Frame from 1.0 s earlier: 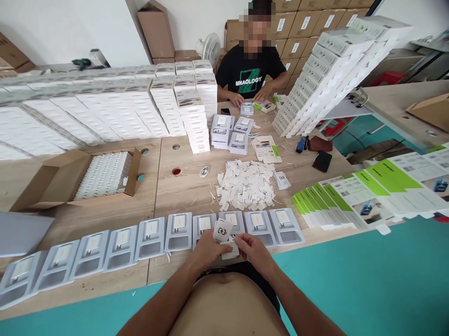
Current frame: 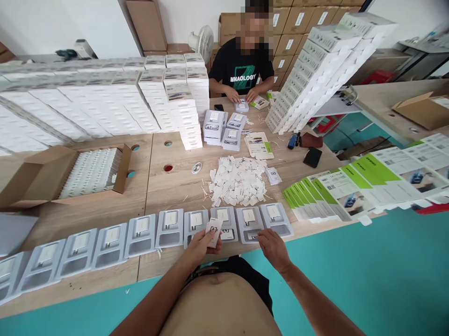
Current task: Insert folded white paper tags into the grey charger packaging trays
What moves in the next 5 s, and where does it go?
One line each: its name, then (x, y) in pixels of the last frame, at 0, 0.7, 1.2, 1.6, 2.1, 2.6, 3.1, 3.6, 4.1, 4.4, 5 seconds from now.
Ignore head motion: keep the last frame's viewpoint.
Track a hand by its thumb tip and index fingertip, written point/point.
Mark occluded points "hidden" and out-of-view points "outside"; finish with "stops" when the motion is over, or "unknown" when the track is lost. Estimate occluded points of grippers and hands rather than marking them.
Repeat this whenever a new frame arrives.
small stack of white printed paper tags: (213, 232) (232, 245) (233, 244) (234, 244) (234, 243) (230, 234) (232, 234) (226, 231) (224, 228) (230, 232) (209, 229)
white paper tag with black logo: hidden hidden hidden hidden hidden hidden hidden hidden (233, 241) (245, 241) (277, 229)
left hand: (215, 229)/(220, 235) (229, 247)/(231, 247) (229, 246)/(232, 245) (230, 245)/(232, 246) (232, 246)/(234, 245) (235, 233)/(240, 237) (232, 226)/(235, 230) (230, 233)/(230, 229) (232, 234)/(231, 231) (236, 234)/(236, 235) (213, 225)/(216, 227)
right hand: (262, 238)/(256, 240) (259, 239)/(254, 240) (254, 238)/(251, 242) (251, 237)/(251, 243) (250, 243)/(246, 243) (235, 233)/(235, 232) (242, 231)/(242, 233) (236, 235)/(233, 231) (239, 233)/(237, 236) (257, 235)/(254, 235) (284, 228)/(283, 229)

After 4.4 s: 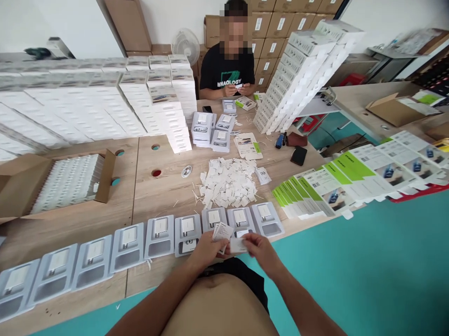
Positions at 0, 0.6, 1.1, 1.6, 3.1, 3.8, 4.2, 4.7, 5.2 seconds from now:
small stack of white printed paper tags: (222, 236) (200, 235) (189, 254) (108, 292) (98, 269) (99, 286) (108, 285) (109, 284) (117, 265)
white paper tag with black logo: (238, 244) (269, 228) (272, 232) stops
white paper tag with black logo: hidden hidden hidden (125, 277) (158, 249) (107, 273) (109, 276) (123, 266) (135, 257)
left hand: (228, 238)/(228, 239) (204, 230)/(208, 232) (190, 249)/(195, 248) (107, 275)/(128, 271) (96, 265)/(111, 263) (93, 275)/(105, 280) (105, 283)/(110, 283) (107, 273)/(111, 283) (100, 278)/(110, 271)
right hand: (249, 237)/(246, 237) (275, 227)/(274, 228) (199, 251)/(199, 248) (129, 273)/(126, 275) (161, 248)/(162, 247) (113, 269)/(115, 269) (115, 269)/(120, 268) (112, 273)/(121, 273) (129, 258)/(130, 260)

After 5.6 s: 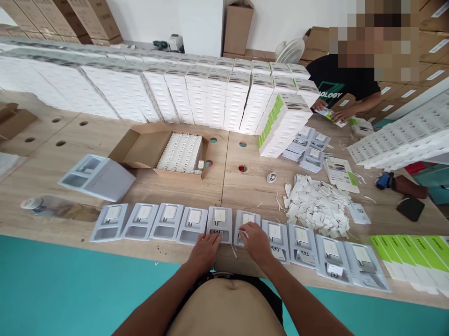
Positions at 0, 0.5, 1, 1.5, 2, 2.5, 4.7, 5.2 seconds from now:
small stack of white printed paper tags: (217, 235) (218, 235) (219, 235) (220, 235) (219, 233) (220, 238) (244, 232) (244, 232)
white paper tag with black logo: (243, 235) (243, 240) (242, 237) (243, 236) (242, 234) (244, 238) (256, 246) (256, 246)
right hand: (241, 232)/(238, 233) (249, 240)/(245, 242) (247, 236)/(247, 236) (246, 243)/(243, 239) (245, 245)/(240, 239) (246, 247)/(238, 240) (357, 212)/(357, 208) (361, 213)/(355, 213)

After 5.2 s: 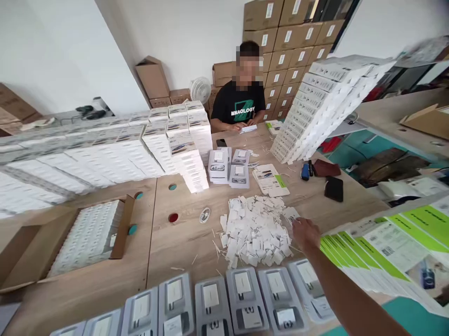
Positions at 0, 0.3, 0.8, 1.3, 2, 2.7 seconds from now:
white paper tag with black logo: (291, 216) (293, 216) outside outside outside outside
right hand: (295, 225)/(293, 225) (295, 221)/(295, 224) outside outside outside outside

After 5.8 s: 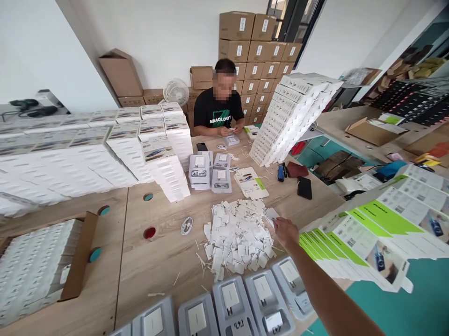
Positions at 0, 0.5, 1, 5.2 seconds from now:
white paper tag with black logo: (272, 217) (270, 221) outside hidden
right hand: (275, 221)/(273, 224) (277, 217)/(275, 223) outside outside

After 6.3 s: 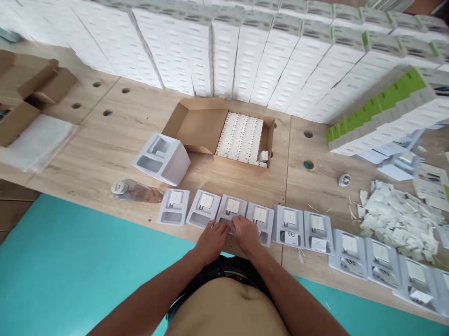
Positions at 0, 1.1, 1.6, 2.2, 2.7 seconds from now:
white paper tag with black logo: (228, 226) hidden hidden (341, 235) hidden
white paper tag with black logo: outside outside outside (360, 235) (256, 235)
right hand: (236, 224)/(234, 226) outside outside (394, 240)/(378, 230) (268, 240)/(258, 235)

